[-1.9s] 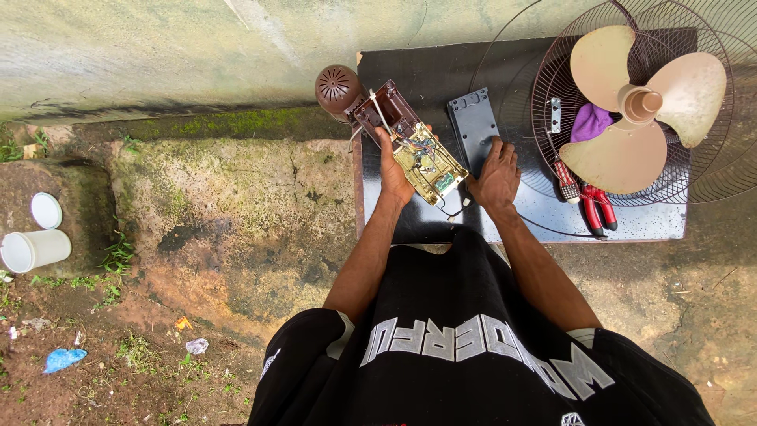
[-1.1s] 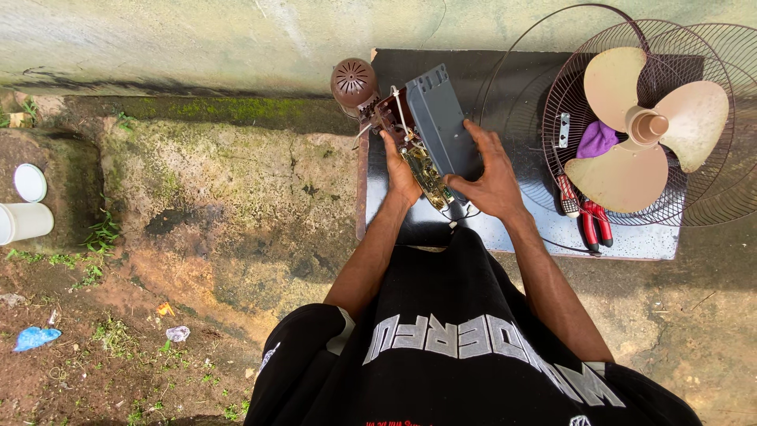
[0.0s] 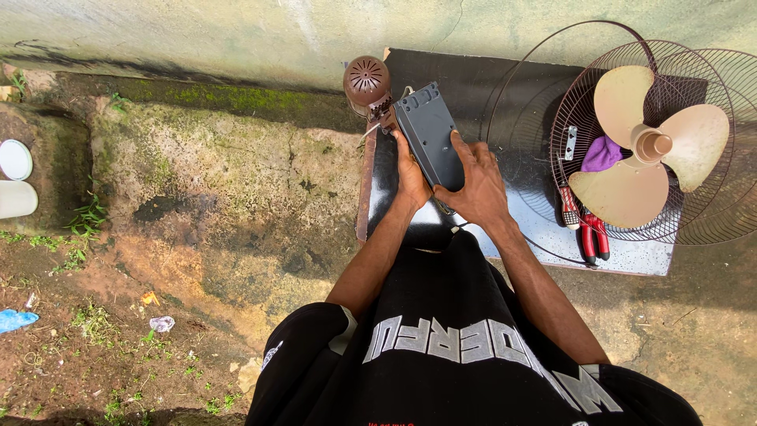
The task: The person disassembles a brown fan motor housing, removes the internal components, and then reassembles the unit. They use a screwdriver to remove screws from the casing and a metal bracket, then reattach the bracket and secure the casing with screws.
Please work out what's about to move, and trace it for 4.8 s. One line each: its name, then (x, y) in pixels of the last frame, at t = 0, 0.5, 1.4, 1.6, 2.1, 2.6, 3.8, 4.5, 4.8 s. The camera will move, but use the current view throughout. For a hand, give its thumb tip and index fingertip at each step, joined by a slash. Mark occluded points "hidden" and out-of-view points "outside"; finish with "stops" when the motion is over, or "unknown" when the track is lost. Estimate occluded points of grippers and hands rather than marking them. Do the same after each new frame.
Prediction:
dark grey plastic cover plate: (433, 138) (433, 138) (433, 139) (432, 138) (434, 139) (437, 140) (438, 159) (441, 156) (443, 153)
left hand: (392, 135)/(433, 129) (394, 136)/(430, 129) (395, 135)/(434, 130) (394, 136)/(434, 129) (395, 133)/(438, 128) (426, 131)/(447, 134) (437, 144)/(439, 135) (444, 147)/(443, 137) (445, 156)/(443, 142)
right hand: (436, 193)/(458, 134) (437, 193)/(458, 136) (436, 195)/(455, 136) (436, 196)/(454, 135) (434, 198)/(454, 137) (436, 204)/(456, 141) (403, 135)/(415, 84) (405, 118)/(414, 87) (417, 111)/(442, 73)

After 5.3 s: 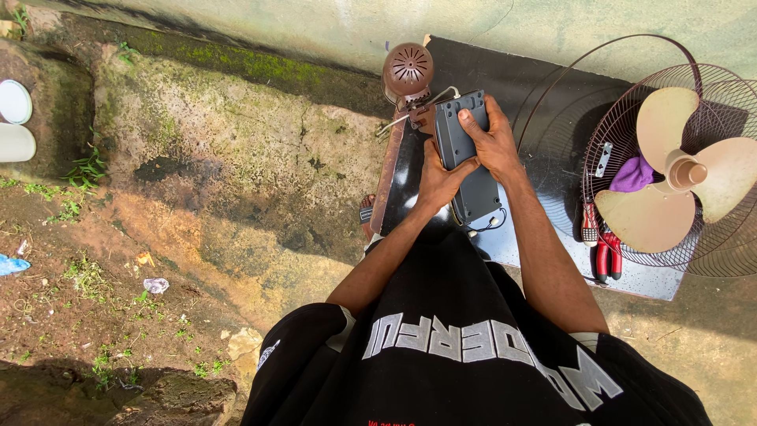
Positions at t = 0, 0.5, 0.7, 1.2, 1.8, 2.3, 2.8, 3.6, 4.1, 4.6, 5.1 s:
brown fan motor housing with base: (412, 90) (430, 82) (437, 81) (441, 86) (449, 104) (447, 100) (445, 99) (446, 97) (445, 82) (438, 79) (436, 81)
dark grey plastic cover plate: (468, 159) (459, 161) (459, 164) (463, 177) (464, 192) (459, 189) (457, 188) (457, 180) (457, 167) (451, 159) (453, 161)
left hand: (478, 160)/(451, 145) (462, 166)/(443, 134) (462, 170)/(444, 135) (465, 191)/(447, 150) (453, 167)/(446, 140) (452, 163)/(450, 138) (457, 171)/(438, 129) (447, 154)/(421, 120) (445, 136)/(419, 106) (437, 125)/(418, 102) (458, 151)/(417, 106)
right hand: (460, 113)/(464, 105) (451, 120)/(470, 102) (453, 123)/(470, 106) (458, 150)/(475, 124) (461, 162)/(478, 144) (465, 154)/(474, 147) (459, 145)/(473, 142) (459, 183)/(471, 179) (462, 222)/(466, 199) (460, 221)/(460, 205) (457, 221)/(460, 205)

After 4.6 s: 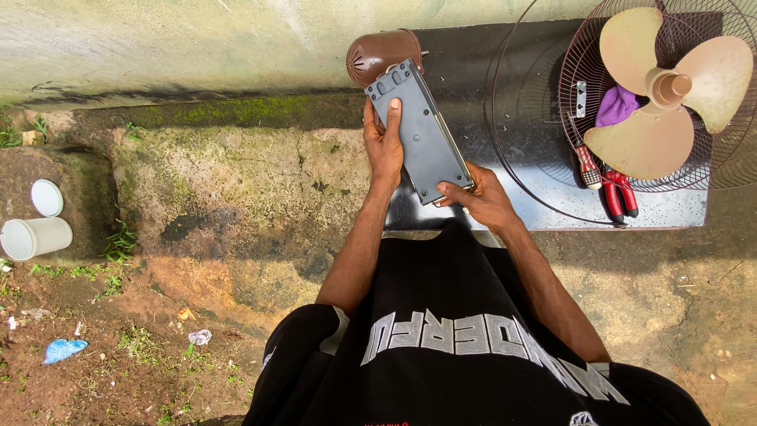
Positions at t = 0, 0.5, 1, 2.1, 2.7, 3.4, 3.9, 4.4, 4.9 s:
dark grey plastic cover plate: (418, 133) (419, 134) (418, 134) (414, 138) (420, 144) (417, 146) (414, 147) (406, 151) (408, 152)
left hand: (394, 104)/(376, 90) (419, 122)/(375, 93) (419, 124)/(379, 95) (420, 136)/(379, 98) (426, 143)/(384, 102) (425, 145)/(383, 99) (420, 147)/(378, 104) (416, 152)/(373, 106) (415, 150)/(371, 108)
right hand: (440, 188)/(440, 174) (437, 189)/(441, 174) (441, 180)/(442, 168) (466, 138)/(471, 126) (444, 105)/(446, 101) (444, 124)/(441, 121) (463, 143)/(462, 138) (458, 146)/(459, 141) (575, 94)/(588, 90)

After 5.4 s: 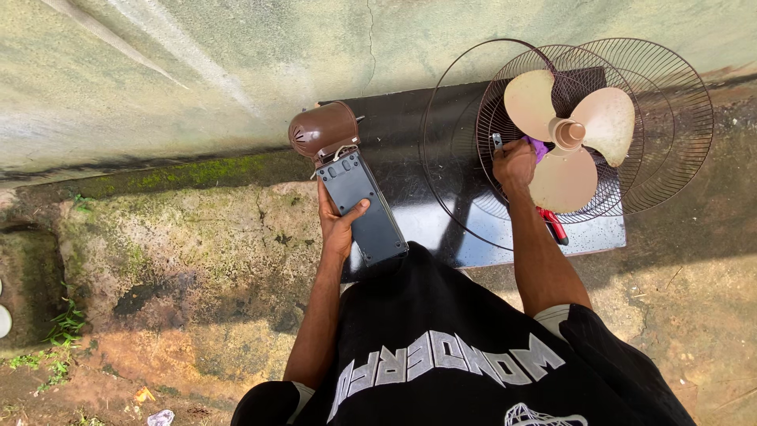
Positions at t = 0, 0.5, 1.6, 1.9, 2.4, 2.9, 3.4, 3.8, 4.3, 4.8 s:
brown fan motor housing with base: (326, 138) (326, 138) (327, 138) (331, 140) (336, 148) (343, 149) stops
dark grey plastic cover plate: (362, 207) (363, 206) (367, 206) (376, 206) (383, 212) stops
small silver metal bracket: (497, 142) (497, 142) (480, 141) (406, 163) (361, 195) (360, 193) (355, 192) (354, 191) (378, 188) (423, 179)
left hand: (369, 206)/(324, 171) (368, 205)/(322, 171) (371, 206)/(326, 172) (380, 204)/(332, 174) (390, 210)/(350, 171) stops
right hand: (498, 149)/(508, 149) (502, 150)/(511, 143) (481, 147)/(480, 146) (417, 168)/(420, 166) (379, 188)/(379, 194) (379, 192)/(379, 194) (379, 187)/(377, 190) (376, 188)/(376, 191) (401, 182)/(403, 187) (430, 179)/(433, 177)

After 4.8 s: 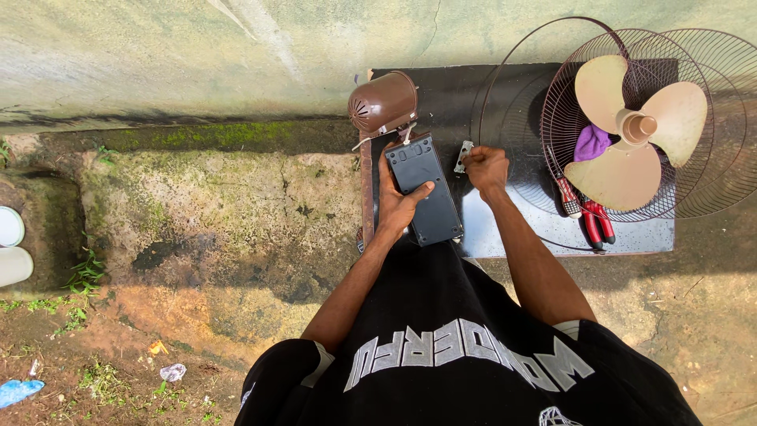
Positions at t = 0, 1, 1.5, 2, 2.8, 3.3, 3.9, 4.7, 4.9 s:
small silver metal bracket: (464, 156) (454, 123) (454, 126) (454, 120) (468, 117) (464, 126) (464, 122) stops
right hand: (464, 159)/(467, 157) (459, 135)/(462, 130) (466, 136)/(466, 139) (464, 131)/(465, 134) (472, 123)/(474, 124) (475, 129)/(469, 137) (474, 127)/(470, 131) (477, 126)/(473, 126) (476, 124)/(473, 125)

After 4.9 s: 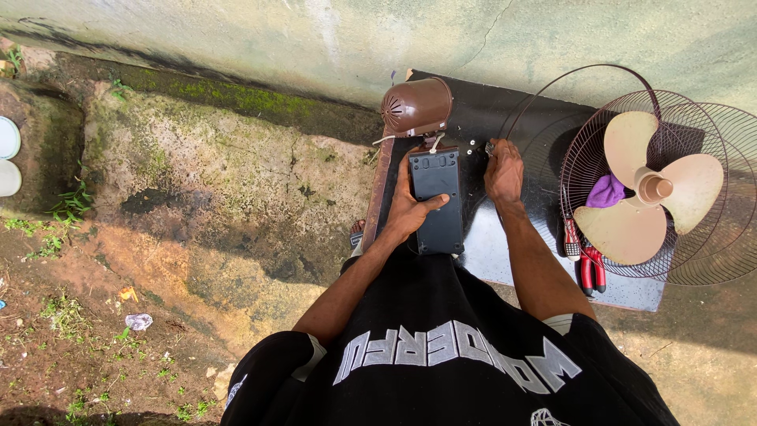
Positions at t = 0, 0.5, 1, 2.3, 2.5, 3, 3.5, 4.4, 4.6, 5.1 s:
small silver metal bracket: (490, 148) (490, 145) (485, 148) (519, 145) (514, 149) (465, 167) (441, 165) stops
left hand: (447, 200)/(416, 149) (447, 201)/(417, 149) (444, 202)/(415, 151) (440, 203)/(409, 151) (439, 201)/(407, 150) (453, 197)/(420, 148) (454, 199)/(421, 149) (453, 199)/(420, 149) (452, 200)/(419, 148) (438, 174)/(416, 149)
right hand: (498, 154)/(495, 154) (498, 153)/(496, 154) (492, 154)/(492, 155) (514, 152)/(519, 152) (513, 155)/(519, 149) (468, 169)/(480, 147) (457, 167)/(461, 168) (450, 160)/(461, 152) stops

